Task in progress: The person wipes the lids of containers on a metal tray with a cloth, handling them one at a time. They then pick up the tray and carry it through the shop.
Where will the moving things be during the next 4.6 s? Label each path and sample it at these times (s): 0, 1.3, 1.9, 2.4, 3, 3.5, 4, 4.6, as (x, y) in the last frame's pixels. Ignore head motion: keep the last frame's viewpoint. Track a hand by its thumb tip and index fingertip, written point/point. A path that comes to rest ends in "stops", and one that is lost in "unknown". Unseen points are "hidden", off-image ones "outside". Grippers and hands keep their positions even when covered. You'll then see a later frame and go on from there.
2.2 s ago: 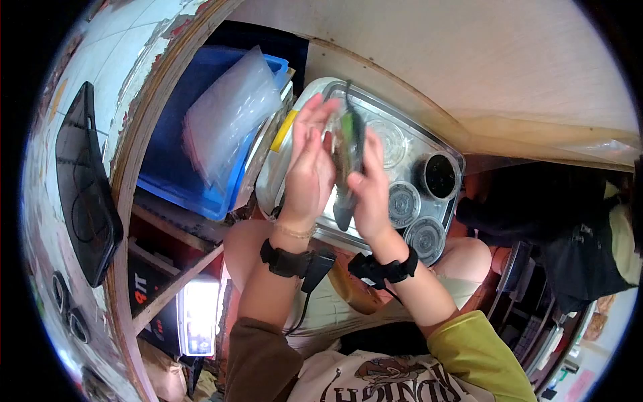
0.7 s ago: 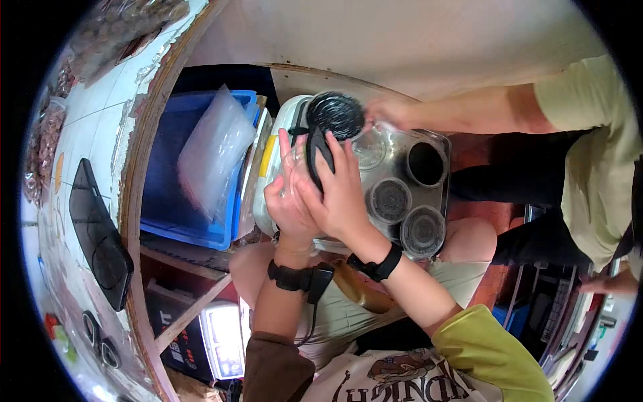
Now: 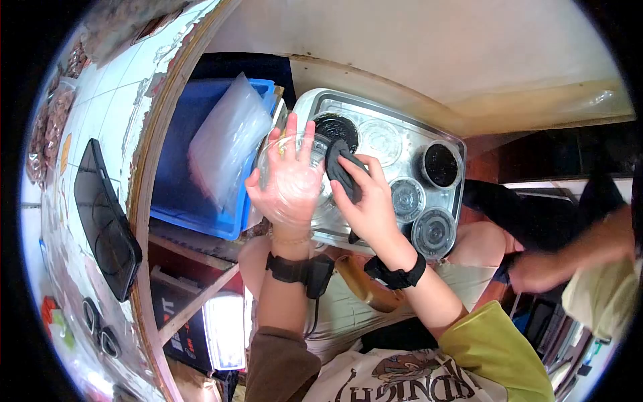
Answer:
green and grey cloth: (341, 169) (360, 146) (315, 176) (313, 154) (355, 142) (346, 179) (373, 184) (396, 193)
clear round plastic lid: (294, 176) (336, 164) (318, 159) (320, 155) (307, 154) (296, 149) (320, 138) (359, 151)
left hand: (253, 166)/(277, 122) (304, 142)/(347, 125) (263, 148)/(320, 115) (282, 151)/(317, 116) (271, 176)/(285, 107) (250, 167)/(262, 109) (258, 139)/(288, 114) (310, 143)/(312, 134)
right hand: (336, 181)/(344, 158) (350, 175)/(359, 146) (305, 233)/(307, 182) (300, 200)/(305, 150) (331, 172)/(356, 128) (334, 207)/(345, 173) (364, 185)/(374, 173) (409, 153)/(402, 153)

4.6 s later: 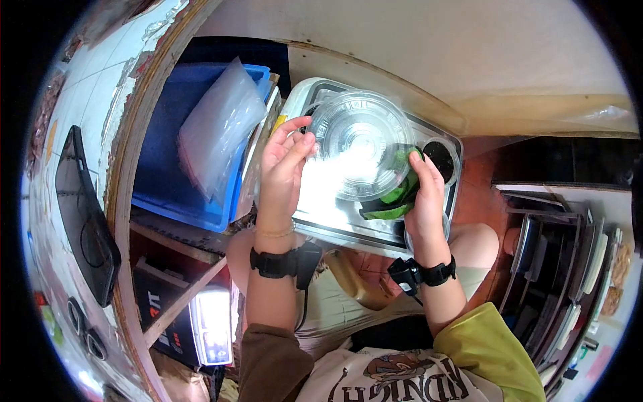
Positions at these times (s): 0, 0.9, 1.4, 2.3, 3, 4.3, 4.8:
green and grey cloth: (396, 191) (339, 137) (369, 158) (348, 188) (378, 185) (384, 180) (396, 146)
clear round plastic lid: (360, 145) (355, 146) (333, 137) (360, 106) (359, 127) (374, 125) (370, 135)
left hand: (308, 133)/(310, 124) (331, 146)/(329, 141) (294, 133)/(299, 131) (343, 145)/(332, 141) (313, 138)/(315, 137) (332, 134)/(333, 139) (332, 136)/(330, 141)
right hand: (412, 151)/(404, 150) (330, 177)/(338, 137) (379, 145)/(372, 128) (360, 158)/(353, 146) (393, 160)/(389, 153) (400, 163)/(400, 153) (398, 181)/(400, 141)

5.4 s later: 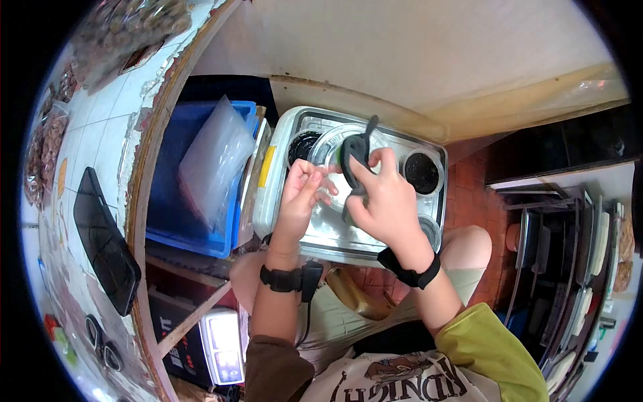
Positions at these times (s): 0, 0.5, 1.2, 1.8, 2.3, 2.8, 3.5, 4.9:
green and grey cloth: (355, 161) (389, 177) (303, 226) (339, 230) stops
clear round plastic lid: (342, 166) (332, 159) (279, 210) (280, 137) (313, 152) (313, 154) stops
left hand: (317, 168)/(317, 172) (291, 162)/(294, 166) (279, 160)/(293, 150) (252, 158)/(259, 156) (295, 158)/(296, 158) (296, 171)/(283, 154) (306, 184)/(285, 159) (324, 203)/(307, 181)
right hand: (357, 196)/(353, 158) (392, 192)/(391, 171) (318, 261)/(296, 232) (344, 240)/(345, 215) (345, 158)/(350, 147) (333, 169)/(339, 147) (320, 165)/(318, 132) (318, 151)/(306, 128)

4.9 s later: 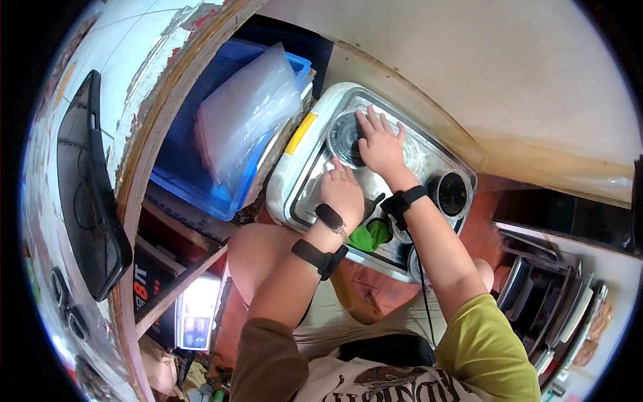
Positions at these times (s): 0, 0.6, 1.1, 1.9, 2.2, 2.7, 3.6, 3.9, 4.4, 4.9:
green and grey cloth: (369, 229) (369, 229) (369, 229) (369, 229) (369, 229) (371, 224) (408, 196) (399, 190) (408, 200) (400, 184)
clear round plastic lid: (406, 153) (406, 153) (402, 151) (413, 161) (413, 165) (413, 166) (410, 177) (403, 178) (409, 211) (413, 212)
left hand: (354, 193)/(344, 165) (359, 193)/(352, 168) (367, 187)/(351, 174) (363, 187)/(350, 175) (363, 188)/(349, 178) (367, 208)/(351, 195) (392, 202)/(398, 185) (379, 193)/(387, 176) (393, 205)/(405, 189) (390, 188)/(400, 148)
right hand: (366, 137)/(361, 109) (405, 154)/(414, 150) (412, 169)/(422, 168) (423, 171)/(431, 171) (428, 173)/(435, 171) (428, 173)/(433, 171) (425, 188)/(433, 180) (414, 191)/(419, 179) (419, 210)/(404, 181) (420, 210)/(403, 178)

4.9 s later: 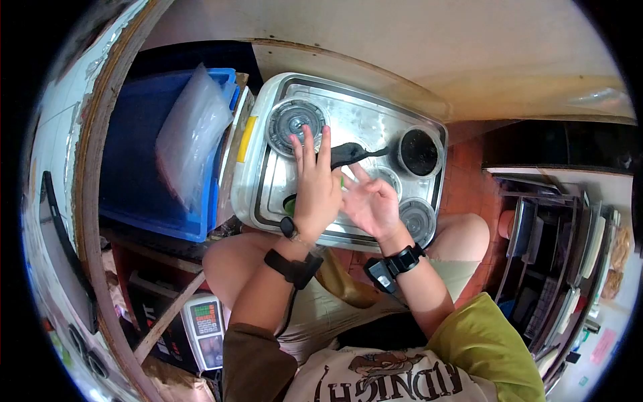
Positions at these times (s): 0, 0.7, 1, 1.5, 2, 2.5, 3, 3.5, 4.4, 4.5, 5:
green and grey cloth: (337, 161) (353, 184) (341, 184) (320, 199) (301, 210) (301, 195) (286, 202) (343, 229) (310, 238) (299, 246) (282, 234)
clear round plastic lid: (349, 189) (347, 199) (352, 211) (385, 181) (309, 198) (223, 150) (228, 146) (276, 158) (321, 233) (314, 231) (307, 219)
left hand: (333, 167)/(326, 124) (362, 183)/(376, 152) (337, 167)/(341, 151) (311, 179)/(307, 169) (276, 163)/(302, 136) (198, 155)/(196, 122) (208, 147)/(207, 114) (247, 160)/(259, 118) (264, 240)/(296, 217) (267, 235)/(295, 212) (261, 232)/(284, 210)
right hand: (370, 181)/(342, 153) (369, 176)/(333, 172) (365, 201)/(344, 183) (411, 183)/(394, 154) (338, 216)/(307, 207) (311, 224)/(305, 196) (304, 217)/(279, 199) (361, 220)/(349, 203) (301, 286)/(296, 251) (304, 292)/(300, 248) (282, 275)/(274, 239)

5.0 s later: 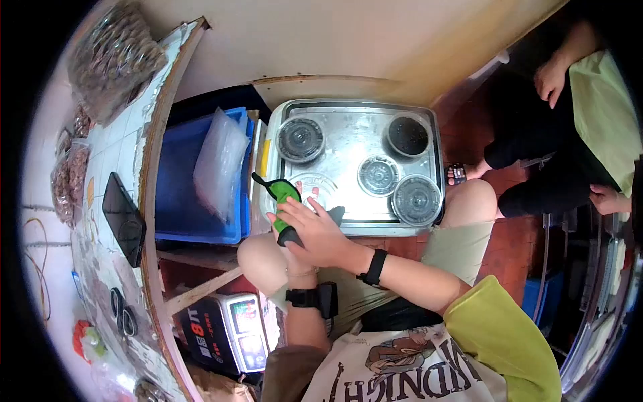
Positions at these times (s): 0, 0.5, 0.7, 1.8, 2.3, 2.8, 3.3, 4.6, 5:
green and grey cloth: (288, 209) (281, 217) (285, 220) (291, 197) (316, 204) (318, 200) (321, 200) (327, 197) (302, 224)
clear round plastic lid: (311, 201) (303, 207) (304, 212) (299, 227) (295, 228) (307, 232) (296, 225) (309, 217) (304, 211)
left hand: (277, 216)/(292, 195) (273, 229)/(277, 205) (274, 220)/(283, 198) (267, 232)/(272, 189) (270, 237)/(257, 193) (256, 220)/(288, 182) (264, 236)/(271, 184) (279, 225)/(287, 182) (264, 215)/(287, 185)
right hand: (291, 241)/(281, 211) (299, 242)/(275, 211) (305, 251)/(280, 219) (298, 214)/(292, 188) (315, 219)/(311, 193) (329, 220)/(309, 194) (327, 217)/(315, 191) (321, 181)/(331, 160) (307, 239)/(296, 222)

